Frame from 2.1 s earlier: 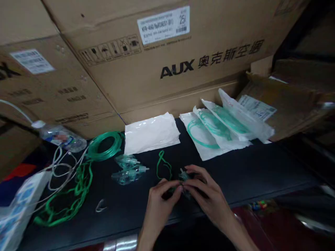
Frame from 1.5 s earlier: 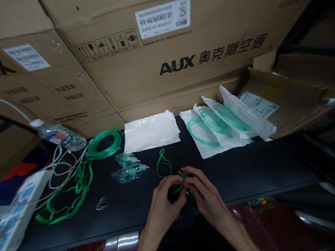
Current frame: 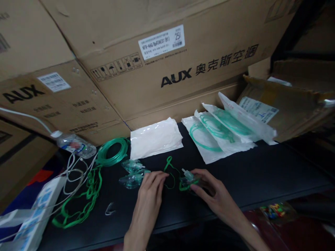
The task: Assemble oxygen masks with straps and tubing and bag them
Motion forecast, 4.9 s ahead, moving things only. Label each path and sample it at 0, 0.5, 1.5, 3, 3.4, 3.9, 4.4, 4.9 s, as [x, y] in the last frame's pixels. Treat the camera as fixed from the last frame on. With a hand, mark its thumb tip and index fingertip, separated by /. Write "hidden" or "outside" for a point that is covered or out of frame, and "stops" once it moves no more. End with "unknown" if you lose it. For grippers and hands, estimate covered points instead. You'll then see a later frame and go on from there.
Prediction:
clear green oxygen mask: [189, 180] [196, 176] [204, 171] [196, 177] [206, 188] [203, 198] [204, 192] [205, 193]
green elastic strap: [170, 172] [178, 176] [182, 174] [161, 197] [191, 196] [183, 203] [181, 204] [185, 202]
left hand: [163, 181]/[170, 177] [172, 172]/[177, 175] [175, 181]/[175, 177] unknown
right hand: [191, 186]/[189, 176] [201, 177]/[196, 170] [208, 171]/[199, 164] [198, 174]/[194, 173] [205, 187]/[198, 184] [201, 198]/[194, 193] [203, 205]/[195, 187] [205, 205]/[199, 189]

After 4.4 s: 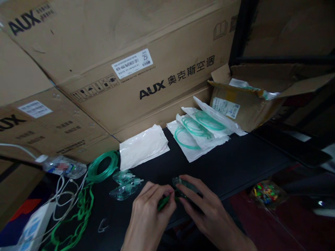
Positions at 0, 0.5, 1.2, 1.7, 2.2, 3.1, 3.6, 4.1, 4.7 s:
clear green oxygen mask: [183, 188] [185, 189] [180, 190] [174, 195] [171, 195] [177, 195] [177, 195] [179, 189] [181, 164]
green elastic strap: [164, 203] [167, 201] [171, 201] [168, 206] [165, 200] [162, 221] [184, 220] [179, 222] [184, 188]
left hand: [168, 193]/[174, 195] [172, 192]/[178, 194] [181, 208]/[182, 194] [174, 209]/[175, 201] [165, 205]/[167, 199] [167, 190]/[171, 193] [165, 190]/[170, 183] [168, 189]/[170, 184] [119, 179]/[124, 179]
right hand: [184, 201]/[174, 185] [185, 200]/[178, 187] [183, 194]/[180, 197] [181, 198]/[177, 203] [186, 191]/[182, 193] [178, 203]/[173, 187] [179, 193]/[173, 188] [180, 196]/[176, 183] [183, 157]/[178, 158]

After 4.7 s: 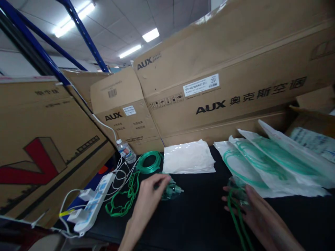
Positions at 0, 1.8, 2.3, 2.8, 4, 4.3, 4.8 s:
clear green oxygen mask: [237, 193] outside [274, 221] [245, 218] [264, 236] [263, 239] [271, 237]
green elastic strap: [238, 223] outside outside outside outside outside outside
coiled green tubing: hidden [228, 209] [227, 213] [217, 221] [222, 226] [210, 216] [204, 204]
left hand: [170, 178]/[172, 179] [243, 242]/[248, 233] [203, 209]/[201, 201] [188, 211]/[195, 203] [225, 202]/[218, 203] [224, 203]/[220, 205] [226, 216]/[226, 219]
right hand: [243, 186]/[232, 184] outside/[300, 247] [256, 216]/[257, 209] [239, 218]/[229, 208] [245, 230]/[241, 228] [247, 239]/[243, 238] [251, 234]/[240, 224]

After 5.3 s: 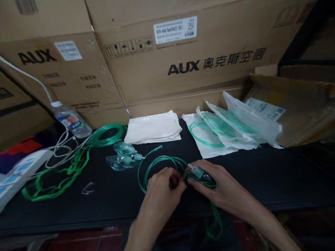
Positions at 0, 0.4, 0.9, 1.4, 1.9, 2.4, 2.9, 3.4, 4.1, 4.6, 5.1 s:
clear green oxygen mask: [202, 176] [170, 148] [174, 155] [202, 164] [205, 184] [209, 200] [211, 216] [213, 228] [202, 229] hidden hidden
green elastic strap: [216, 222] [202, 183] [211, 176] [230, 207] [233, 213] [225, 223] [216, 250] outside outside hidden hidden
coiled green tubing: [163, 174] [162, 175] [162, 177] [160, 173] [159, 172] [159, 174] [159, 175] [161, 176] [161, 176] [160, 178] [171, 174]
left hand: [179, 179]/[180, 183] [179, 187]/[182, 186] [176, 190]/[179, 187] [178, 189]/[182, 182] [182, 189]/[184, 184] [183, 199]/[187, 193] [188, 212]/[190, 205] [192, 226]/[194, 223] [187, 219]/[188, 210] [189, 231]/[190, 219] [158, 172]/[157, 155]
right hand: [190, 180]/[186, 178] [169, 154]/[163, 153] [174, 159]/[168, 156] [196, 163]/[195, 161] [201, 179]/[198, 186] [203, 193]/[204, 202] [210, 207]/[204, 198] [219, 231]/[203, 210] [198, 219]/[197, 230] unknown

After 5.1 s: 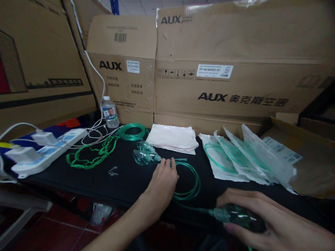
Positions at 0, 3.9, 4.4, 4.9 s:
coiled green tubing: [184, 181] [187, 235] [201, 235] [203, 214]
left hand: [173, 176]/[175, 161] [175, 236]/[177, 212] [186, 234]/[192, 230] [192, 211]/[195, 210]

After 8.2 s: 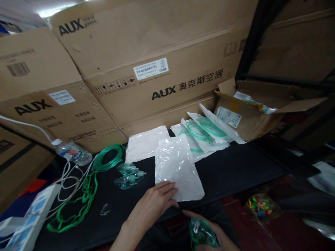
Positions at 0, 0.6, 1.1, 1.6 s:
clear green oxygen mask: [202, 234] [195, 214] [197, 212] [194, 220]
green elastic strap: [196, 241] [194, 238] [194, 230] [189, 232]
coiled green tubing: [202, 243] [191, 241] [199, 237] [193, 236]
white and clear packaging bag: [177, 169] [177, 181] [176, 179] [174, 178]
left hand: [176, 203]/[181, 194] [176, 204]/[181, 197] [181, 207]/[184, 207] [184, 199]/[186, 199]
right hand: [199, 249]/[187, 214] [186, 218]/[192, 198] [189, 210]/[192, 197] [191, 214]/[187, 202]

